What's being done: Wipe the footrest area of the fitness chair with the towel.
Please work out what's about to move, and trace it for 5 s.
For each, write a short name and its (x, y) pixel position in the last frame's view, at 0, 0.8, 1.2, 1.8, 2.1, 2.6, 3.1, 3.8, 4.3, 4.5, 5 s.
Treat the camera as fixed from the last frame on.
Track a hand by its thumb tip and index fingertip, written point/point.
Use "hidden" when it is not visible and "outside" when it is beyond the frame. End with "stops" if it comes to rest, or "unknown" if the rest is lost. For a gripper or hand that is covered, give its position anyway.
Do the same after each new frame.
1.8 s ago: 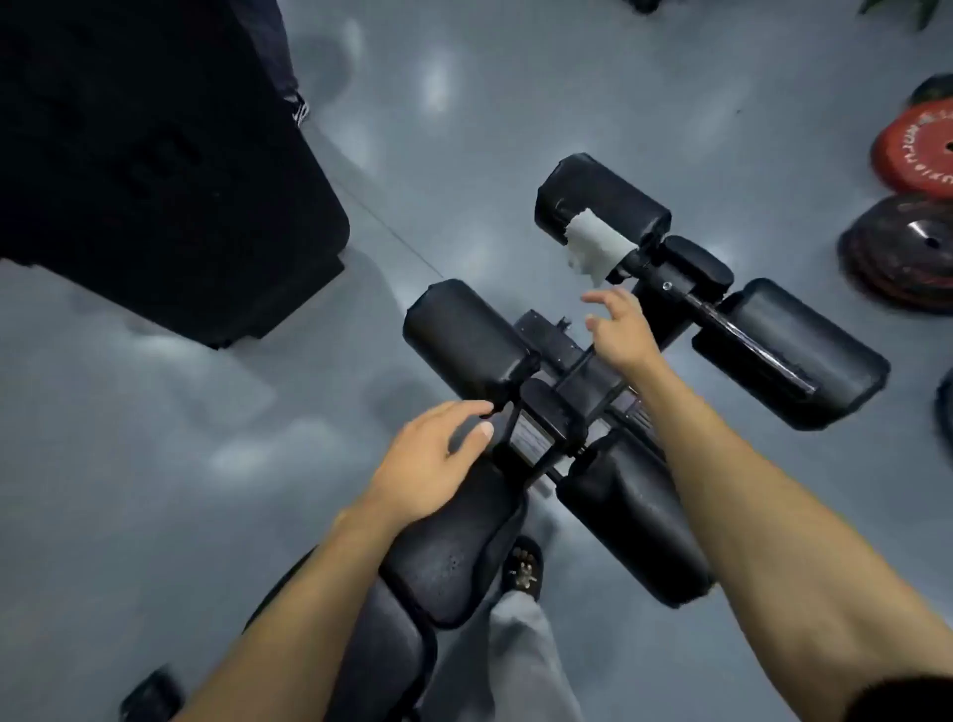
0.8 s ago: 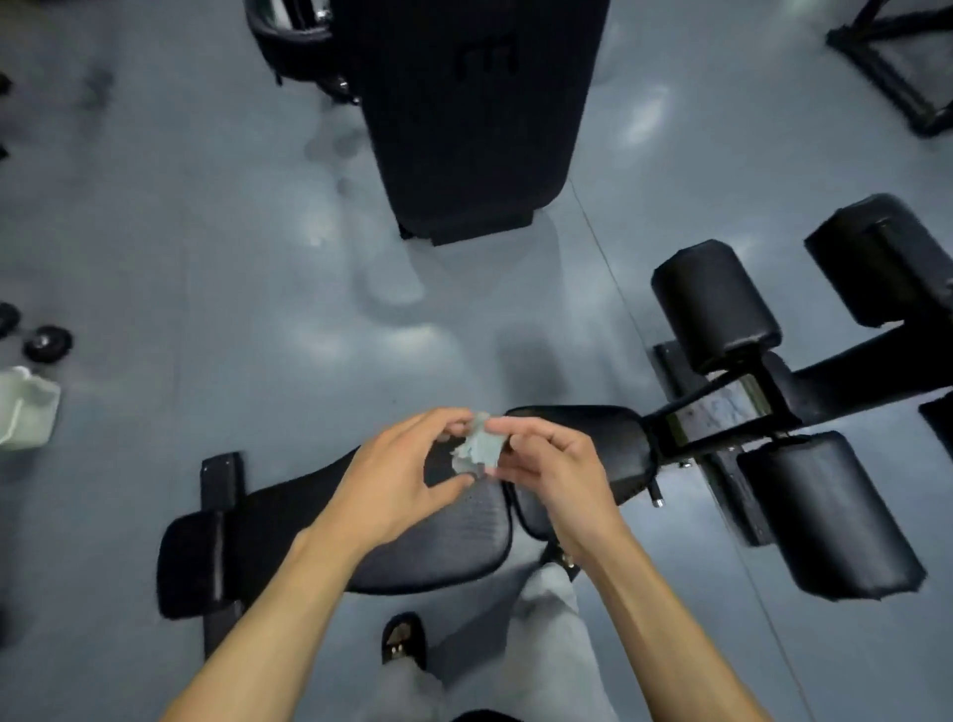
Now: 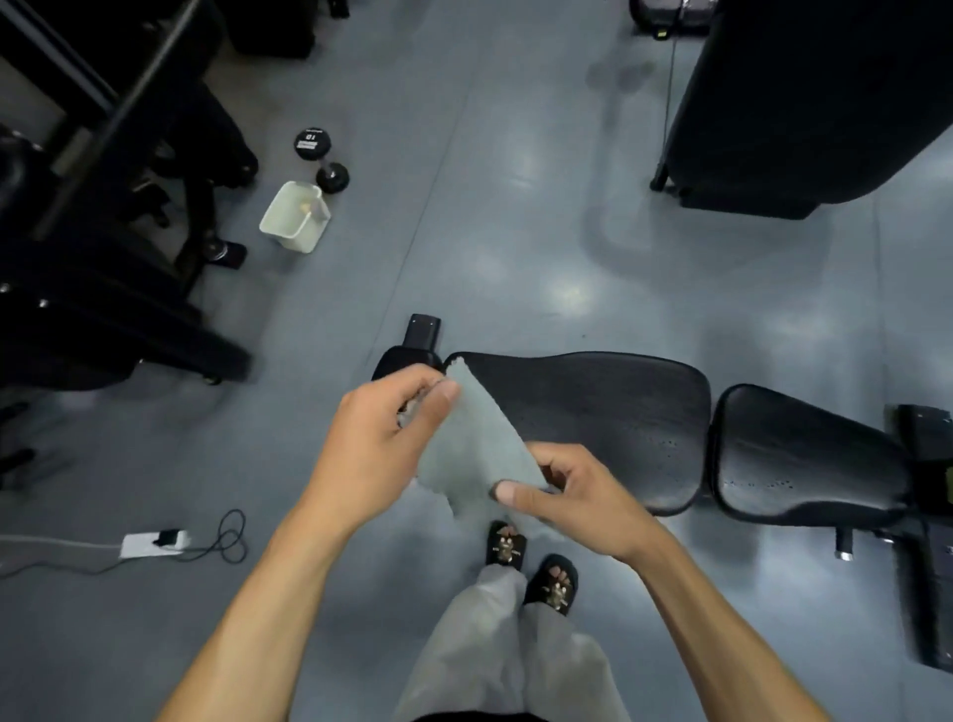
small pale gray-green towel: (474, 444) (34, 609) outside (56, 468) (76, 414) (113, 410) (266, 419) (353, 416) (354, 408) (357, 409) (383, 369)
left hand: (451, 385)/(446, 421) (15, 566)/(18, 585) (22, 571)/(43, 568) (79, 456)/(108, 450) (84, 424)/(108, 421) (143, 392)/(138, 422) (277, 416)/(277, 421) (366, 414)/(360, 413) (366, 413)/(367, 410) (367, 405)/(373, 406) (389, 370)/(387, 369)
right hand: (499, 485)/(506, 489) (164, 569)/(166, 624) (70, 561)/(50, 604) (115, 443)/(119, 474) (139, 416)/(127, 444) (167, 415)/(151, 434) (282, 423)/(290, 425) (363, 415)/(367, 420) (364, 415)/(362, 406) (369, 411)/(373, 408) (379, 412)/(378, 410)

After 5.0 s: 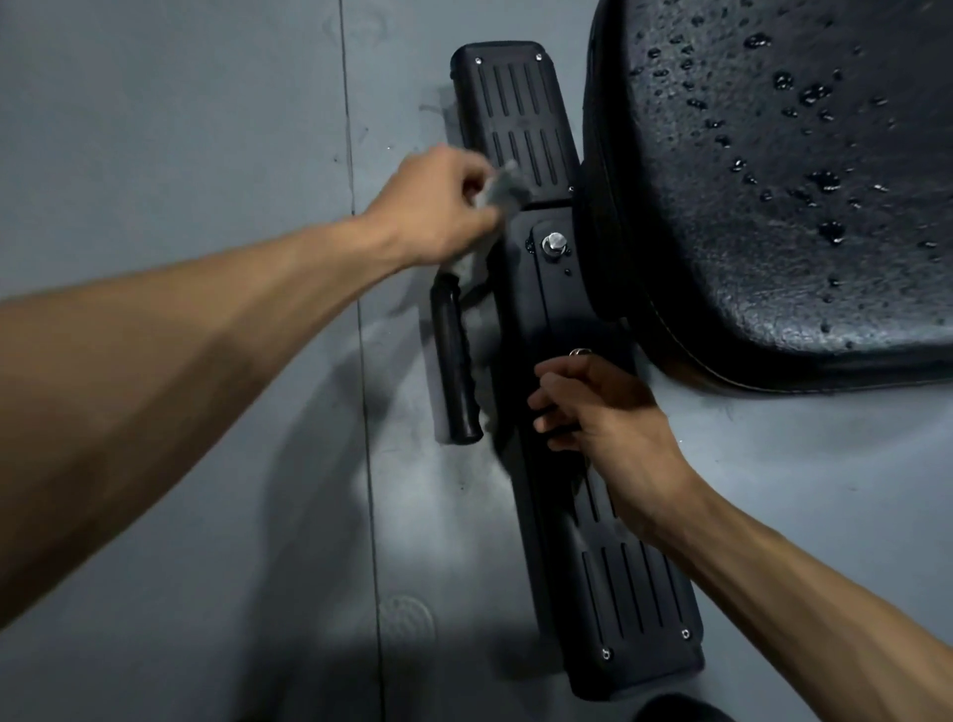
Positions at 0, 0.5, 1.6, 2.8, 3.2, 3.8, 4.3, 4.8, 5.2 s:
small pale gray-green towel: (500, 198) (538, 249) hidden (564, 276) (557, 324) (556, 317) (596, 448) (651, 499) (667, 488)
left hand: (508, 209)/(491, 213) (527, 259)/(511, 274) (572, 217)/(566, 206) (573, 299)/(576, 292) (536, 324)/(547, 306) (530, 325)/(541, 317) (576, 447)/(581, 441) (626, 485)/(650, 471) (662, 484)/(666, 474)
right hand: (549, 382)/(535, 377) (545, 385)/(526, 383) (594, 430)/(568, 422) (575, 412)/(551, 412) (551, 399)/(530, 400) (651, 427)/(628, 416) (719, 439)/(693, 425) (715, 453)/(689, 442) (715, 480)/(693, 472)

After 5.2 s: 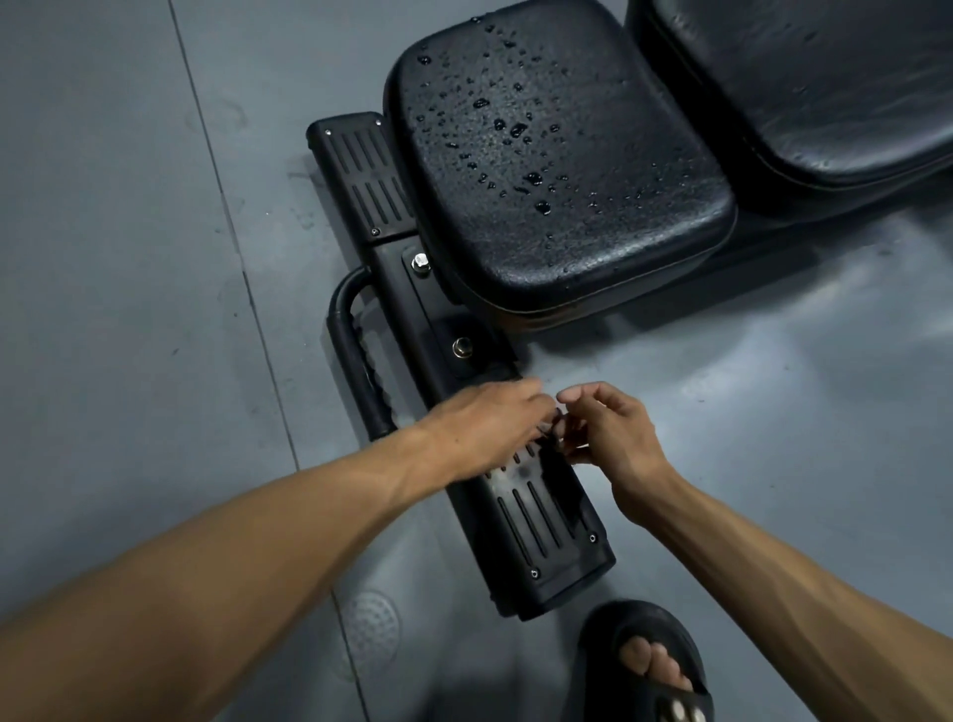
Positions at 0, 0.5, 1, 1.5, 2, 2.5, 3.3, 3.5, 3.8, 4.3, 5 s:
small pale gray-green towel: (545, 426) (512, 409) (702, 347) (715, 261) (714, 260) (685, 272) (548, 298) (660, 264) (593, 292) (480, 298) (415, 266)
left hand: (539, 423)/(543, 416) (520, 401)/(526, 394) (524, 377)/(536, 370) (504, 352)/(515, 350) (497, 345)/(509, 345) (484, 342)/(493, 345) (447, 320)/(468, 323) (436, 309)/(454, 316) (438, 316)/(452, 320) (443, 316)/(441, 297) (444, 293)/(435, 274)
right hand: (577, 410)/(560, 409) (556, 396)/(519, 378) (708, 320)/(726, 322) (700, 262)/(727, 265) (707, 259)/(733, 255) (674, 279)/(711, 280) (542, 310)/(565, 310) (650, 272)/(682, 267) (590, 315)/(613, 305) (464, 321)/(494, 324) (429, 223)/(408, 226)

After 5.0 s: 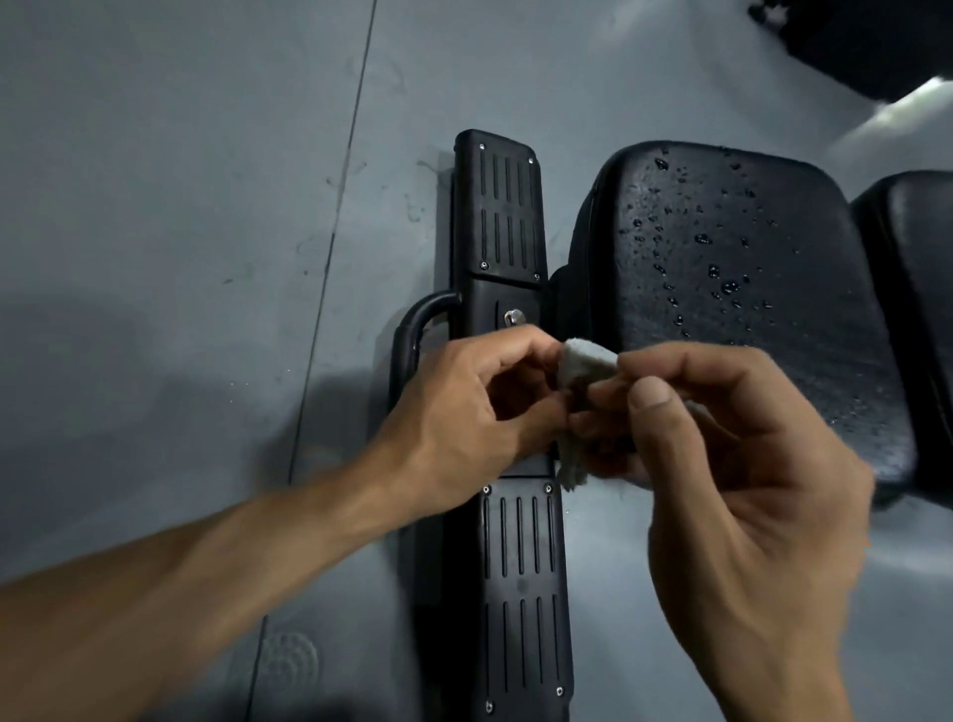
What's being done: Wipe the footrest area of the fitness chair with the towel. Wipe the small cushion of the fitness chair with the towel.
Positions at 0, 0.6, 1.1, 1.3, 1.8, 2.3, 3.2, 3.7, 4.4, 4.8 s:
small pale gray-green towel: (581, 384) (576, 279) (583, 220) (614, 140) (640, 127) (800, 145) outside outside outside (846, 162)
left hand: (573, 405)/(577, 384) (552, 285)/(570, 270) (549, 221)/(574, 198) (577, 151)/(611, 138) (629, 149)/(679, 126) (768, 134)/(795, 167) outside outside (806, 116)/(780, 164) (764, 75)/(760, 156)
right hand: (661, 384)/(635, 373) (597, 316)/(571, 304) (596, 306)/(565, 298) (595, 307)/(565, 299) (581, 309)/(562, 302) (611, 329)/(586, 329) outside outside outside (847, 162)/(867, 159)

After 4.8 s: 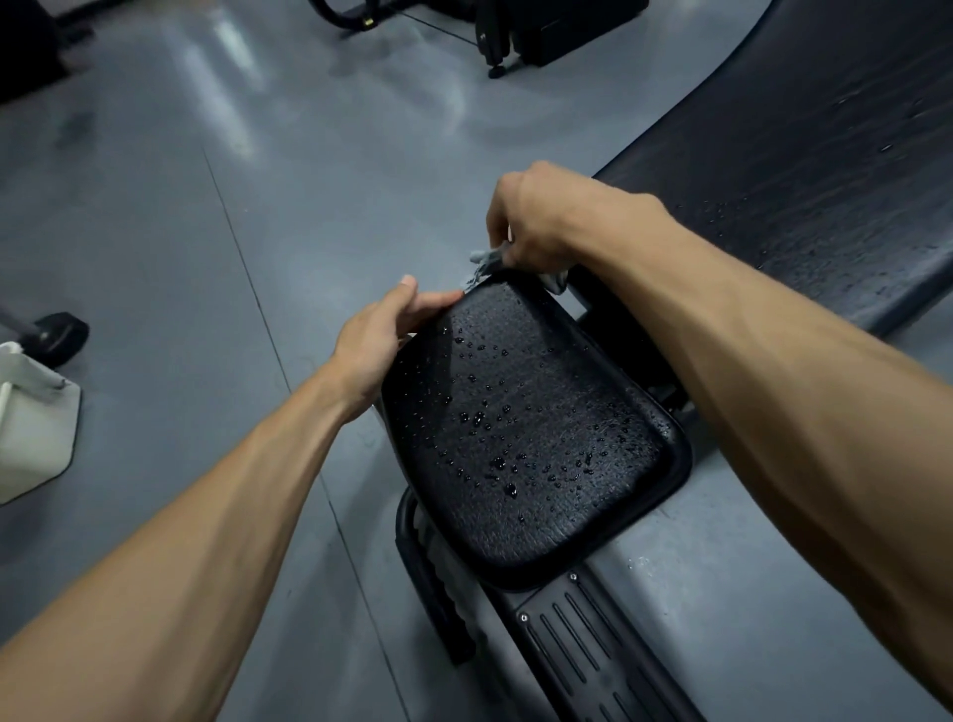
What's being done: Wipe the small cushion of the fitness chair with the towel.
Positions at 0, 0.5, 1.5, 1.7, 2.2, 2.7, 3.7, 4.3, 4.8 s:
small pale gray-green towel: (499, 265) (500, 265) (489, 262) (462, 272) (503, 256) (463, 278) (414, 322) (447, 297) (418, 300)
left hand: (409, 281)/(460, 298) (407, 289)/(459, 298) (395, 295)/(453, 301) (397, 296)/(451, 299) (370, 314)/(423, 304) (330, 366)/(383, 343) (312, 387)/(369, 365) stops
right hand: (501, 262)/(507, 255) (504, 251)/(508, 249) (491, 248)/(513, 241) (463, 260)/(487, 260) (498, 231)/(521, 240) (449, 266)/(479, 259) (399, 316)/(425, 310) (419, 285)/(447, 281) (409, 291)/(442, 282)

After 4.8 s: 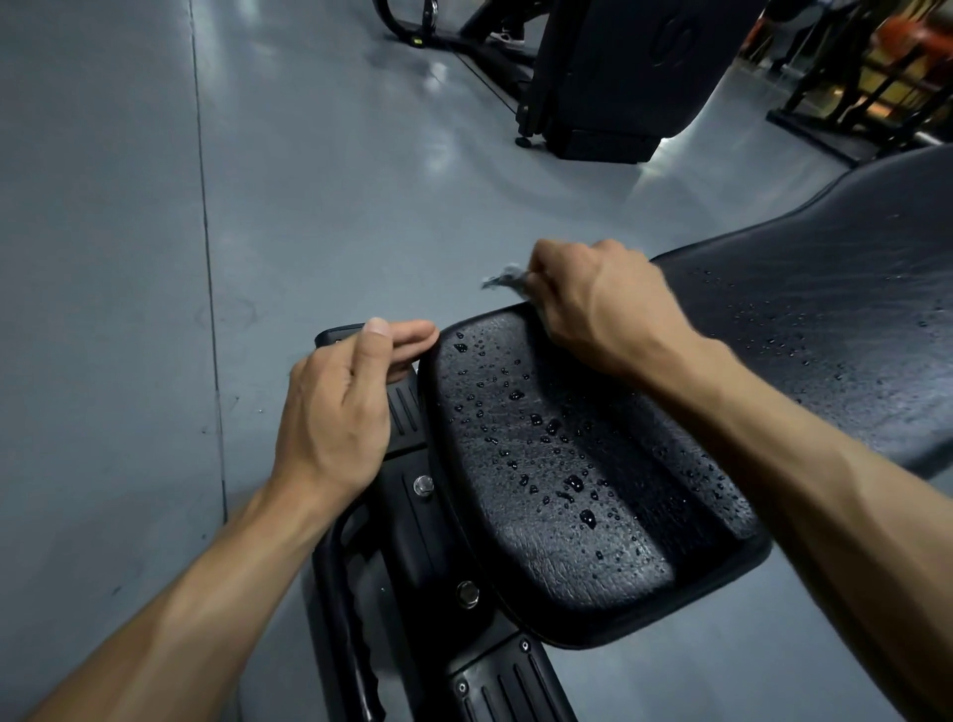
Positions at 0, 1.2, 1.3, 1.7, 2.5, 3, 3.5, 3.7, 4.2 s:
small pale gray-green towel: (509, 280) (433, 303) (411, 319) (404, 325) (411, 331) (427, 326) (442, 301) (392, 377) (406, 375)
left hand: (372, 315)/(431, 326) (363, 330)/(421, 336) (360, 330)/(417, 337) (357, 333)/(415, 341) (360, 343)/(412, 340) (362, 346)/(413, 343) (342, 346)/(400, 358) (337, 352)/(373, 386) (337, 363)/(370, 403)
right hand: (513, 265)/(538, 274) (441, 289)/(466, 289) (419, 310)/(439, 301) (412, 319)/(429, 313) (412, 324)/(432, 316) (431, 315)/(452, 306) (446, 292)/(471, 286) (400, 380)/(425, 369) (418, 368)/(436, 360)

